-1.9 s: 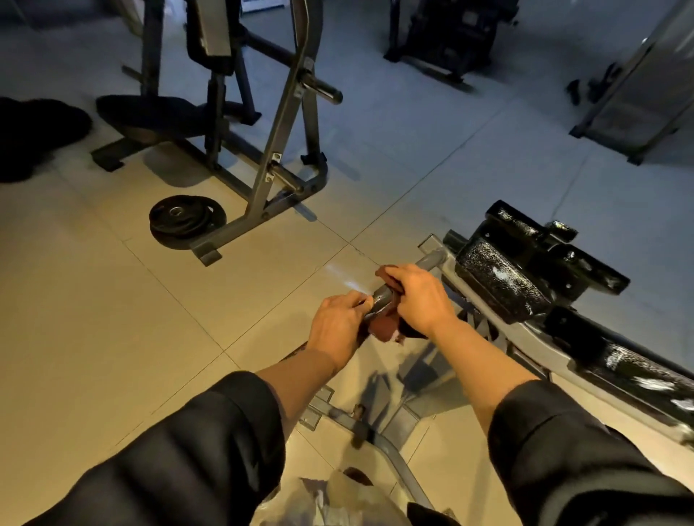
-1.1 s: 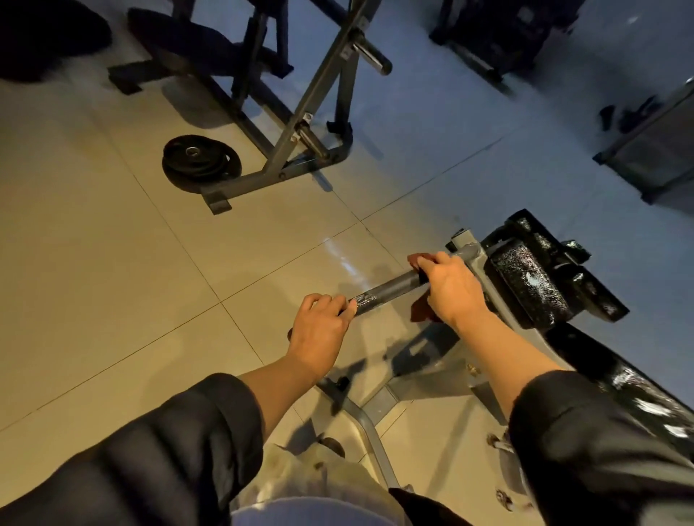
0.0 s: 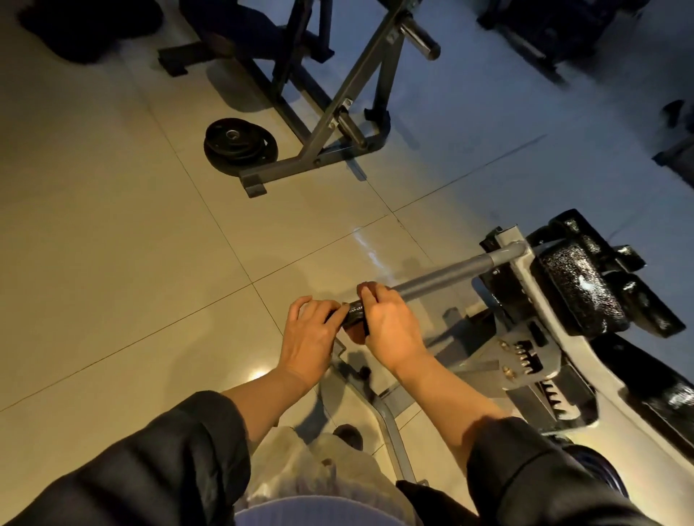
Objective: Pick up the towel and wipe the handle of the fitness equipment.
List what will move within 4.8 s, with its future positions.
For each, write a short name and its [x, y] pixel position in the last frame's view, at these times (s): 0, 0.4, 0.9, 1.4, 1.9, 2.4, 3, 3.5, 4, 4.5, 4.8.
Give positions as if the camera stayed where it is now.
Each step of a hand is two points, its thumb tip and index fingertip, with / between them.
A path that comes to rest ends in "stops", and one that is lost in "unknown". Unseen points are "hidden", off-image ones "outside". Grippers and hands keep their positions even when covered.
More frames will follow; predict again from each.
reddish-brown towel: [361, 318] [396, 314] [336, 329] [326, 329] [346, 312] [341, 307] [399, 294] [465, 274] [438, 288] [350, 317] [359, 291]
left hand: [323, 340]/[342, 309] [317, 356]/[339, 314] [307, 371]/[328, 322] [304, 348]/[309, 308] [343, 292]/[343, 261] [368, 312]/[377, 276] [425, 289]/[436, 267] [481, 264]/[488, 253] [455, 288]/[460, 277] [346, 330]/[360, 290] [366, 289]/[380, 262]
right hand: [361, 319]/[362, 284] [406, 304]/[395, 277] [340, 335]/[335, 295] [331, 347]/[328, 302] [347, 294]/[331, 279] [418, 316]/[430, 273] [436, 322]/[443, 278] [485, 292]/[497, 251] [478, 310]/[497, 258] [420, 332]/[424, 276] [397, 303]/[400, 278]

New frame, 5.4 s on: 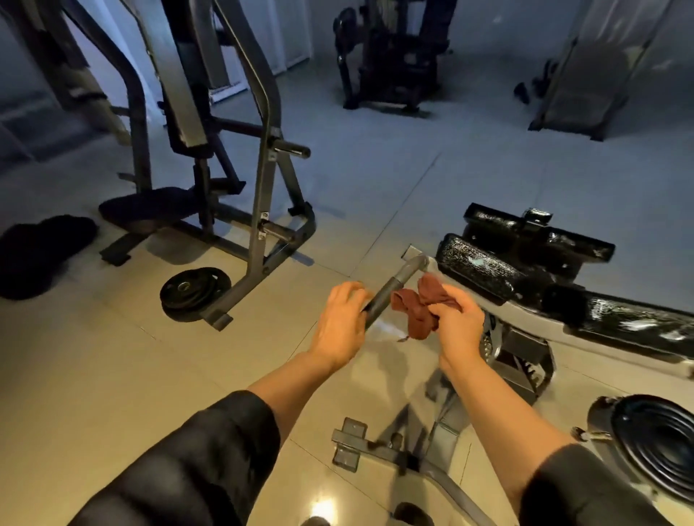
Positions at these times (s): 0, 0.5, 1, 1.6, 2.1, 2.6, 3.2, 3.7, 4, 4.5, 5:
reddish-brown towel: [423, 306] [397, 287] [384, 295] [319, 367] [324, 362] [295, 406] [301, 385] [308, 311] [328, 277] [381, 273] [353, 315]
left hand: [367, 308]/[370, 294] [361, 325]/[359, 296] [340, 339]/[354, 321] [297, 402]/[306, 383] [276, 389]/[289, 369] [272, 397]/[294, 386] [281, 362]/[293, 348] [305, 319]/[316, 296] [329, 284]/[327, 265] [375, 286]/[372, 273] [343, 324]/[343, 313]
right hand: [429, 308]/[430, 286] [393, 282]/[410, 278] [382, 296]/[403, 287] [319, 371]/[334, 360] [307, 380]/[316, 359] [280, 427]/[289, 401] [292, 403]/[313, 376] [304, 322]/[312, 295] [370, 313]/[377, 296] [383, 326]/[385, 287] [381, 335]/[382, 294]

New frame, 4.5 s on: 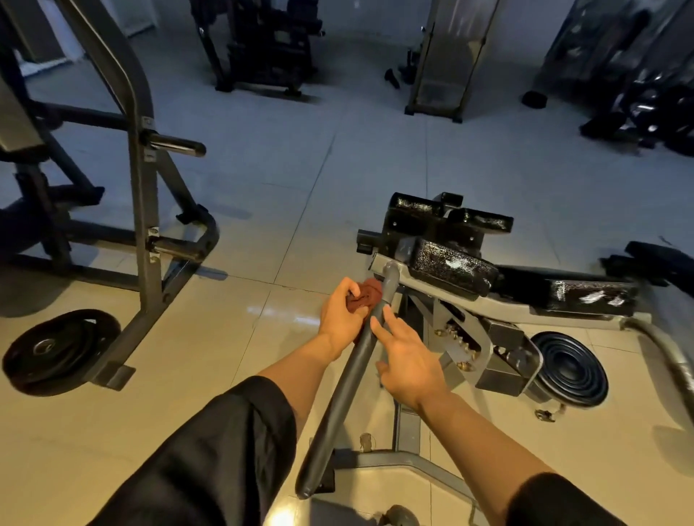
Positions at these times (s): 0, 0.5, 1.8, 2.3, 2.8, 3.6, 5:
reddish-brown towel: [365, 297] [346, 354] [278, 503] [295, 485] [301, 485] [347, 375] [403, 342]
left hand: [359, 311]/[359, 300] [334, 366]/[335, 355] [290, 508]/[290, 498] [315, 522]/[315, 518] [312, 517]/[311, 515] [354, 389]/[361, 382] [412, 357]/[390, 324]
right hand: [382, 357]/[373, 311] [384, 369]/[373, 320] [359, 462]/[342, 399] [358, 464]/[340, 398] [353, 465]/[340, 400] [399, 378]/[371, 327] [390, 374]/[387, 313]

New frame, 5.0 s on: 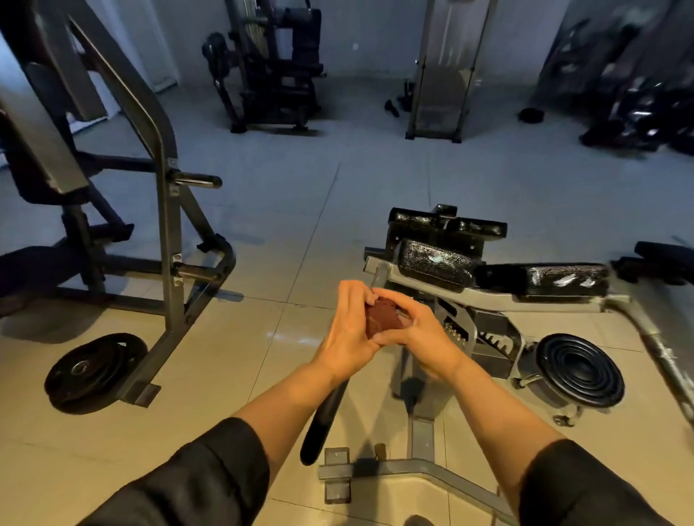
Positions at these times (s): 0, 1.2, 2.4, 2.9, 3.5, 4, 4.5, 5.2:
reddish-brown towel: [384, 318] [367, 326] [319, 441] [317, 361] [357, 293] [354, 313] [344, 343] [300, 466]
left hand: [393, 331]/[372, 303] [351, 363]/[348, 343] [303, 415]/[307, 404] [322, 353]/[325, 331] [351, 298]/[352, 277] [356, 312]/[357, 299] [340, 356]/[346, 341] [293, 487]/[301, 466]
right hand: [374, 345]/[369, 295] [362, 326]/[368, 319] [311, 449]/[315, 431] [317, 372]/[318, 337] [355, 359]/[355, 310] [363, 369]/[354, 316] [366, 387]/[359, 338] [349, 429]/[340, 376]

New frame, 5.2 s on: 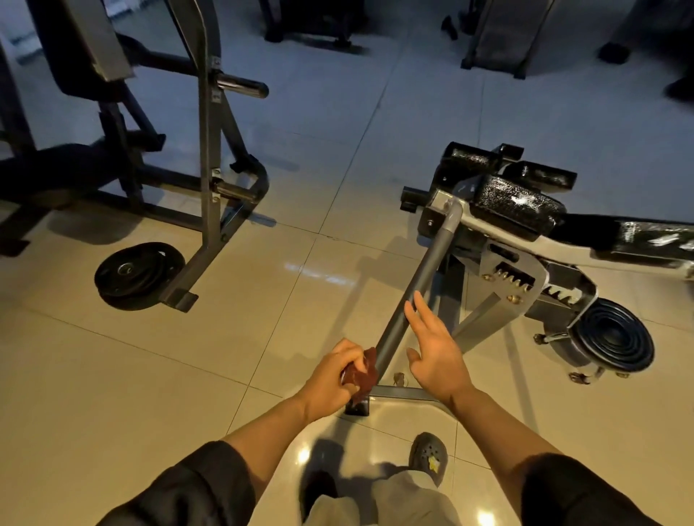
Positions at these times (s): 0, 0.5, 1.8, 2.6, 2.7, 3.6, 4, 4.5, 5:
reddish-brown towel: [361, 374] [375, 321] [400, 312] [510, 313] [590, 311] outside outside outside outside
left hand: [352, 391]/[365, 374] [382, 337]/[382, 304] [365, 324]/[374, 316] [451, 305]/[479, 293] [508, 305]/[539, 298] outside outside outside outside
right hand: [410, 350]/[407, 300] [405, 323]/[403, 299] [393, 333]/[389, 314] [496, 332]/[502, 314] [565, 317]/[586, 303] outside outside outside outside

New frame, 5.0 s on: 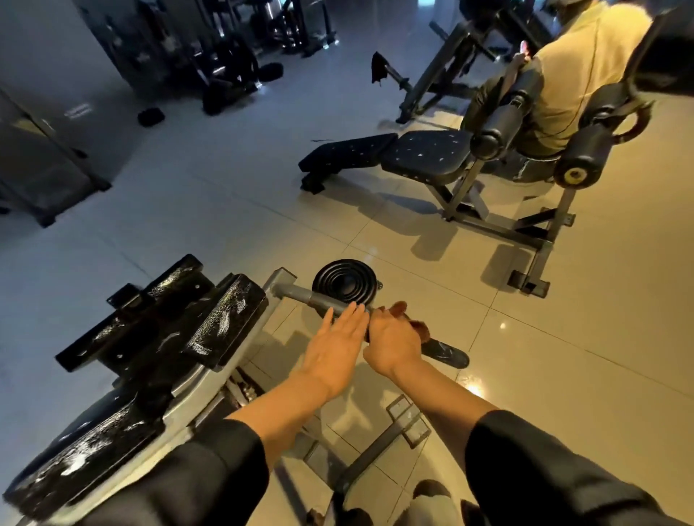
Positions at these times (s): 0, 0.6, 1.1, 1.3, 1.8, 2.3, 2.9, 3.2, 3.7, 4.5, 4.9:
reddish-brown towel: [400, 322] [430, 338] [449, 349] [407, 333] [411, 332] [398, 322] [339, 304] [354, 314] [328, 292] [326, 303] [317, 294]
left hand: [340, 343]/[364, 302] [357, 360]/[375, 312] [353, 361]/[375, 312] [352, 362]/[373, 312] [353, 362]/[374, 312] [353, 353]/[371, 307] [298, 327]/[308, 283] [291, 331]/[306, 283] [293, 328]/[296, 283] [299, 337]/[301, 289] [295, 332]/[302, 287]
right hand: [371, 341]/[375, 317] [402, 362]/[407, 330] [425, 360]/[425, 342] [393, 362]/[388, 326] [395, 357]/[392, 331] [368, 336]/[372, 326] [321, 332]/[328, 300] [357, 344]/[351, 302] [342, 300]/[332, 266] [330, 329]/[325, 291] [325, 325]/[315, 281]

